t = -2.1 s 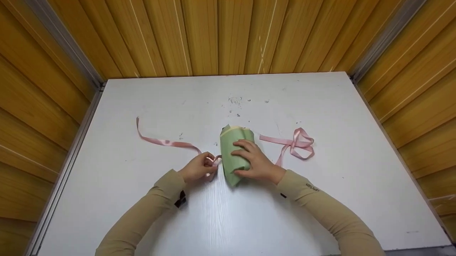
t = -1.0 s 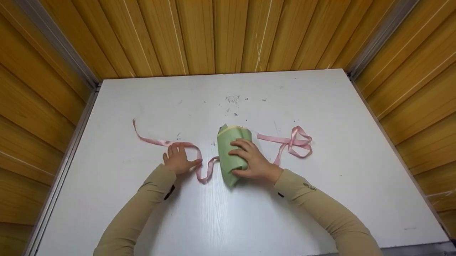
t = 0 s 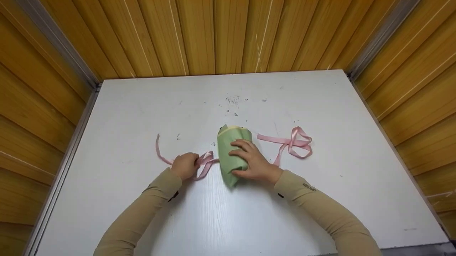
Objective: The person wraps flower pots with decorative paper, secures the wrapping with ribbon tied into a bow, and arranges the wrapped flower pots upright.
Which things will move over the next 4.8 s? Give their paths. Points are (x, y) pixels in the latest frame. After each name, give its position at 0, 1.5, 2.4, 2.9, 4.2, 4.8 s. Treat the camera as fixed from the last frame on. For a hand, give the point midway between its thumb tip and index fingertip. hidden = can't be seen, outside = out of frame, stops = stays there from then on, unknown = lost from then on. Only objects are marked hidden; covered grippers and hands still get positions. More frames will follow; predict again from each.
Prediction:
pink satin ribbon: (208, 161) (200, 146) (215, 139) (227, 135) (255, 134) (256, 134)
left hand: (202, 168) (205, 142) (226, 127) (236, 124) (247, 120) (245, 150)

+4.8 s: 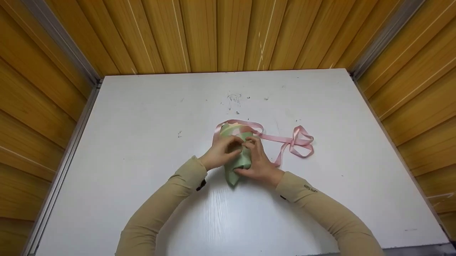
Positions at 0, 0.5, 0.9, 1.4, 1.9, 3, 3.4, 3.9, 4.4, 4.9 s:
pink satin ribbon: (256, 134) (256, 134) (256, 134) (250, 130) (258, 140) (278, 139) stops
left hand: (247, 149) (250, 163) stops
right hand: (241, 160) (242, 161) (247, 153) (254, 134) (264, 140) (302, 135) (299, 140) (298, 138) (298, 144) (300, 146)

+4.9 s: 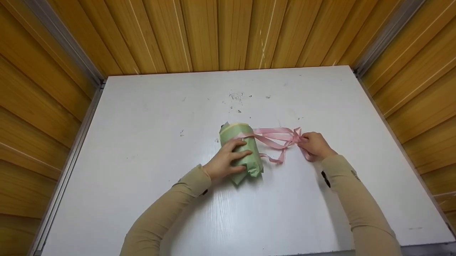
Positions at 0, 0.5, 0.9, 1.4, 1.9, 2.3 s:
pink satin ribbon: (281, 137) (293, 135) (303, 139) (303, 141) (290, 134) hidden
right hand: (303, 144) (316, 145) (329, 146) (339, 133) (321, 115) unknown

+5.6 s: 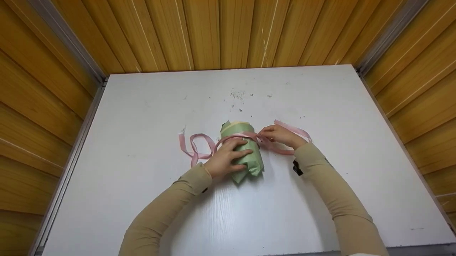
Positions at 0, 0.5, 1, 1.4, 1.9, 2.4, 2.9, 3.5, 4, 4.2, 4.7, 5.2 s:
pink satin ribbon: (244, 135) (245, 137) (245, 138) (245, 139) (245, 138) (244, 136) (244, 138) (242, 140) (241, 141) (241, 142) (241, 144) (241, 147)
left hand: (254, 162) (254, 162) (254, 162) (254, 162) (254, 162) (254, 162) (252, 161) (240, 149) (224, 153) (221, 153) (227, 157) (223, 162)
right hand: (263, 138) (262, 146) (259, 149) (258, 149) (261, 148) (257, 146) (259, 150) (260, 152) (261, 149) (262, 146) (261, 147) (265, 147)

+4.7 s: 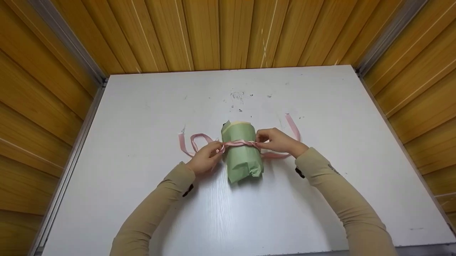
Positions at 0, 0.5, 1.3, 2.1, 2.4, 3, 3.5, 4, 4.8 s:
right hand: (261, 147) (265, 147) (277, 148) (297, 136) (263, 142) (261, 153) (265, 151) (272, 149) (262, 147)

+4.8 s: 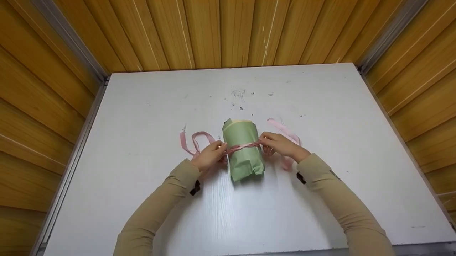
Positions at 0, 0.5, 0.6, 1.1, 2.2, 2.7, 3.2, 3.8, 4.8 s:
left hand: (232, 152) (239, 151) (239, 151) (237, 150) (218, 153) (218, 145) (228, 129) (238, 132) (239, 138)

